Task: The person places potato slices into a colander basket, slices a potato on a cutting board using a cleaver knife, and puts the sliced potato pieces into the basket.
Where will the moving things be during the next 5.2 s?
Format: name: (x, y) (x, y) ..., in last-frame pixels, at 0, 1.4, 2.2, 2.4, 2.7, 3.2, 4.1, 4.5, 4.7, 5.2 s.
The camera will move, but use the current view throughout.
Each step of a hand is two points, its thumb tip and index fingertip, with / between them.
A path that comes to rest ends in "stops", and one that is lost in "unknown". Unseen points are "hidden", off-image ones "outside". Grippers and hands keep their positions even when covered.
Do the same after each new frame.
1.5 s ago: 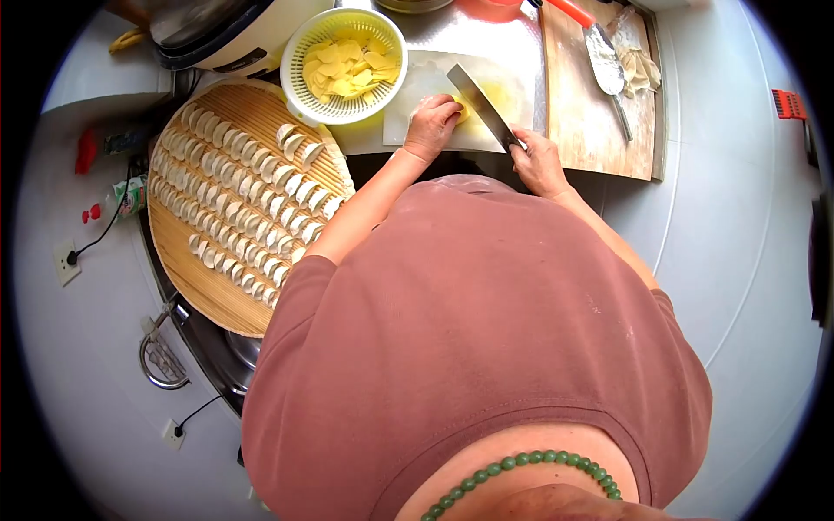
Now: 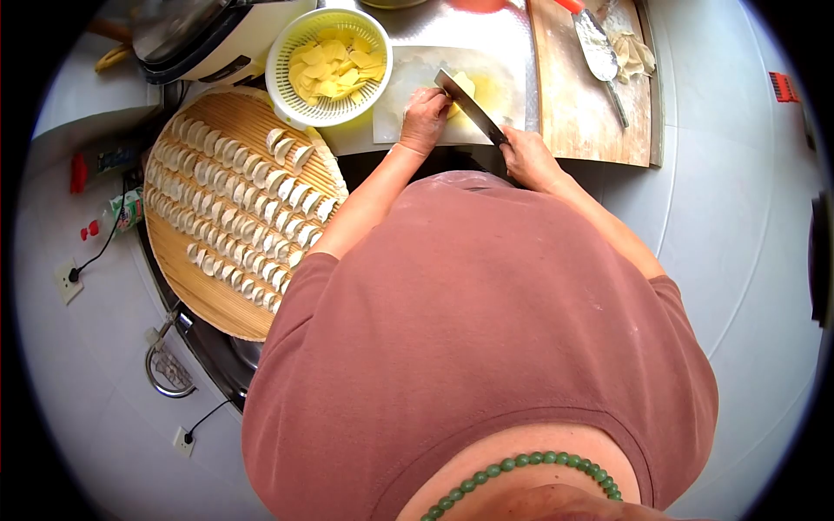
right hand: (506, 144)/(500, 140) (503, 143)/(499, 142) (497, 144)/(495, 143) (506, 153)/(505, 151) (502, 151)/(501, 150) (502, 151)/(501, 152) (502, 153)/(500, 154) (499, 156)/(497, 155) (490, 149)/(489, 148) (504, 161)/(501, 158)

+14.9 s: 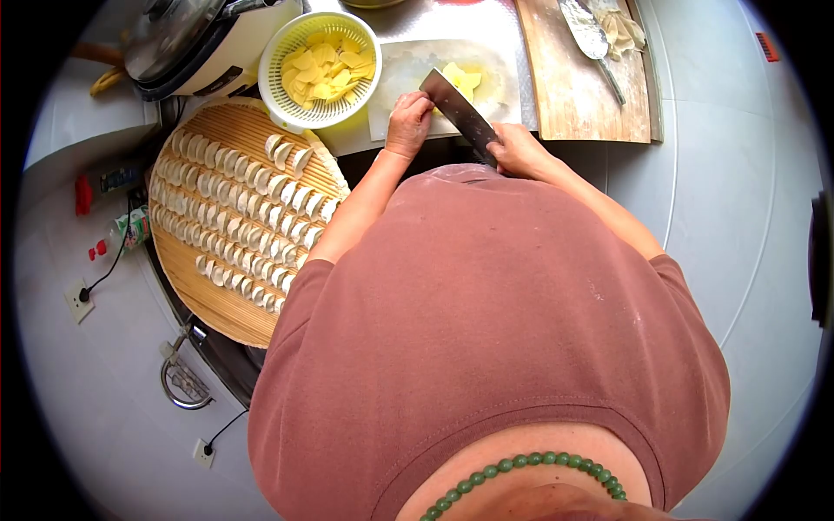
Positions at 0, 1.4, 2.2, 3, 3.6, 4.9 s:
cleaver with wooden handle: (461, 113) (466, 117) (457, 113) (466, 115) (468, 113) (468, 98)
left hand: (430, 108)/(431, 105) (429, 108)/(429, 106) (429, 108)/(429, 106) (429, 109)/(428, 107) (428, 108)/(428, 107) (384, 104)/(385, 94)
right hand: (492, 144)/(489, 146) (497, 146)/(495, 147) (488, 142)/(486, 144) (495, 144)/(494, 144) (495, 142)/(493, 141) (507, 119)/(496, 107)

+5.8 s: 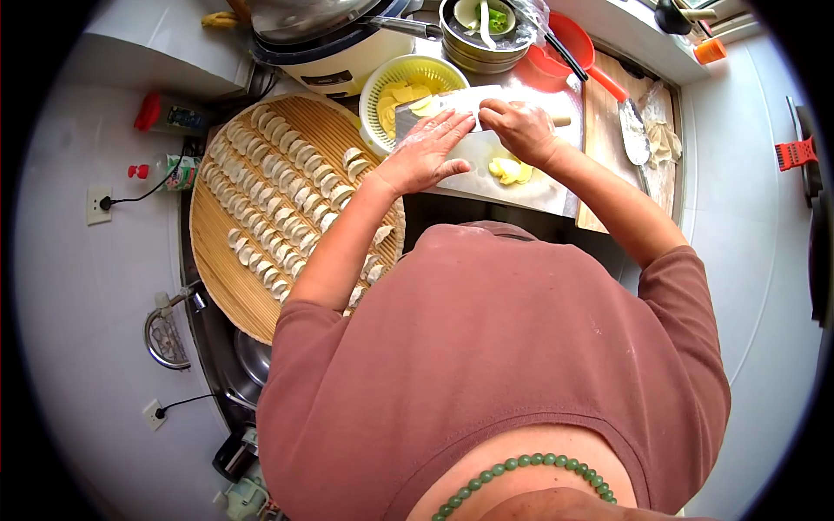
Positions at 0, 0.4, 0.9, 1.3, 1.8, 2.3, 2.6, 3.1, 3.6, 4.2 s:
cleaver with wooden handle: (459, 112) (471, 116) (571, 168) (563, 187) (516, 166) (500, 122) (460, 123) (534, 135) (507, 147) (510, 146)
bunch of fresh-cut potato slices: (512, 168) (512, 168) (512, 168) (525, 163) (518, 158) (497, 108) (430, 93) (407, 101) (407, 106) hidden
left hand: (469, 169)/(471, 118) (426, 122)/(424, 92) (503, 157)/(506, 137) (529, 176)/(525, 142) (533, 174)/(527, 141) (520, 123)/(510, 92) (456, 96)/(440, 73) (406, 97)/(403, 87) (463, 156)/(470, 159) (433, 145)/(429, 141)
right hand: (492, 121)/(490, 122) (510, 122)/(507, 123) (575, 196)/(577, 189) (563, 214)/(566, 206) (520, 193)/(520, 186) (507, 159)/(506, 150) (475, 154)/(472, 146) (545, 165)/(543, 158) (525, 166)/(520, 164) (537, 164)/(541, 156)

